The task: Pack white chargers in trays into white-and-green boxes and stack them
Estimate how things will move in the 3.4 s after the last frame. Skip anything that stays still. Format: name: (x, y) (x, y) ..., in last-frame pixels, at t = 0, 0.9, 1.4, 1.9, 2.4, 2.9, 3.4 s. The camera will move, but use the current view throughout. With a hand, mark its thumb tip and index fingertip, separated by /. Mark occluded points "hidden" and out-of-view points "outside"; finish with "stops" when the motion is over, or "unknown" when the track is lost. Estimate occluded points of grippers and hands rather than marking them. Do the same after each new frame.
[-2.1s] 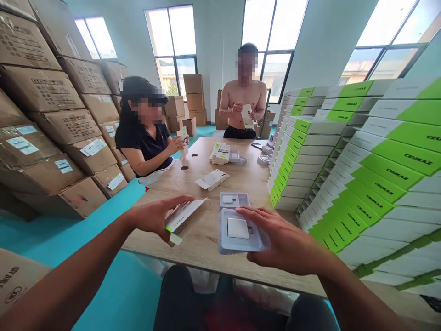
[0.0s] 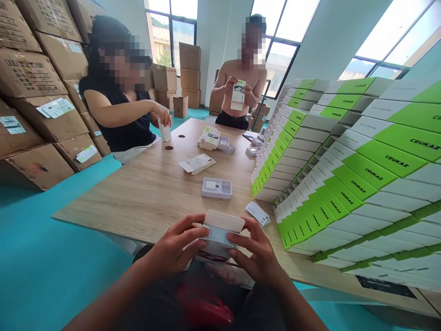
white-and-green box: (220, 237) (218, 244) (222, 241) (236, 160) (303, 109) (314, 109) (314, 109)
white-and-green box: (197, 164) (197, 164) (197, 164) (197, 164) (197, 164) (204, 157) (187, 183)
left hand: (199, 239)/(209, 236) (208, 239)/(217, 236) (201, 250)/(213, 238) (219, 199)/(227, 188) (214, 221)/(225, 210) (209, 155)/(202, 148) (179, 169)/(186, 176)
right hand: (233, 250)/(227, 239) (230, 244)/(228, 245) (235, 254)/(228, 247) (245, 180)/(247, 154) (285, 117)/(287, 106) (215, 220)/(211, 209) (191, 182)/(189, 177)

